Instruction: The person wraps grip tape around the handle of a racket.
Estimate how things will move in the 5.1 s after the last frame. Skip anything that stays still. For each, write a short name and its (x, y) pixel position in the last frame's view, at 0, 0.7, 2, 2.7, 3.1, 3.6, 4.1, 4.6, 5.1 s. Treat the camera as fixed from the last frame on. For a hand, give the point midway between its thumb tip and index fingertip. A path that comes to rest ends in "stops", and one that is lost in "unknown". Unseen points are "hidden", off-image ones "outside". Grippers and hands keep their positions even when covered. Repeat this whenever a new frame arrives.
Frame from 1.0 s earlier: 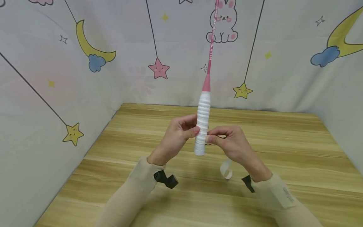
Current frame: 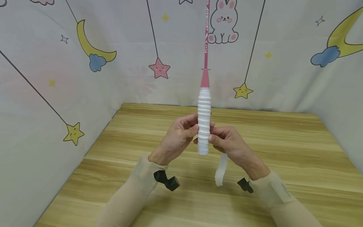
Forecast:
pink badminton racket: (205, 79) (201, 82) (201, 80) (207, 80) (205, 81) (203, 81) (198, 80) (197, 80) (202, 78)

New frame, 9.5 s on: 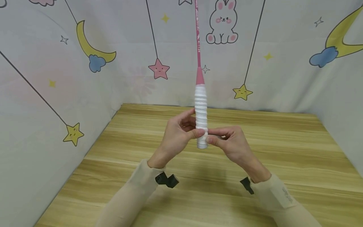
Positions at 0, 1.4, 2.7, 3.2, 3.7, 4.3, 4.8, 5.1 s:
pink badminton racket: (200, 76) (201, 72) (208, 74) (203, 73) (200, 72) (209, 71) (214, 72) (214, 73)
left hand: (198, 119) (201, 120) (203, 121) (199, 120) (198, 122) (202, 122) (202, 118) (208, 124)

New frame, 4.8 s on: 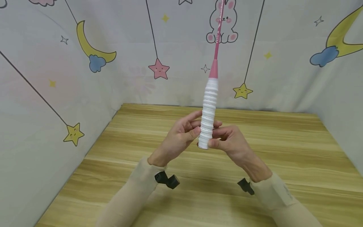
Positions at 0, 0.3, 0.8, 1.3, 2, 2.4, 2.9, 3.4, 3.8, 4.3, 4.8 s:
pink badminton racket: (214, 70) (215, 71) (206, 74) (204, 73) (200, 70) (196, 69) (197, 72) (194, 70) (190, 68) (189, 69) (192, 67)
white grip tape: (208, 115) (208, 115) (204, 118) (203, 119) (202, 117) (202, 115) (202, 114) (199, 112) stops
left hand: (202, 117) (208, 122) (204, 129) (206, 126) (203, 123) (205, 121) (202, 123) (202, 124) (199, 122) (199, 120) (200, 119)

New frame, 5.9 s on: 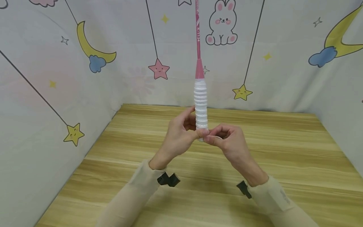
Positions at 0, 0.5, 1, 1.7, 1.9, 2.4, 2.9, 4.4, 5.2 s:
pink badminton racket: (200, 70) (194, 71) (196, 71) (196, 72) (196, 72) (194, 73) (189, 77) (132, 66) (138, 95)
white grip tape: (201, 112) (198, 112) (198, 113) (200, 115) (201, 115) (201, 117) (198, 119) (199, 112) (214, 117)
right hand: (202, 138) (202, 137) (201, 140) (201, 141) (199, 140) (198, 142) (198, 142) (217, 126) (233, 121)

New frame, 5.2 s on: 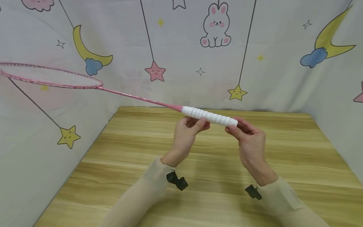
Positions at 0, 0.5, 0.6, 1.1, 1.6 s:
pink badminton racket: (133, 96) (144, 109) (147, 112) (164, 123) (173, 129)
white grip tape: (209, 117) (215, 121) (215, 121) (220, 127) (224, 129)
left hand: (202, 118) (185, 115) (185, 116) (191, 125) (196, 129)
right hand: (227, 120) (232, 122) (232, 123) (232, 127) (236, 130)

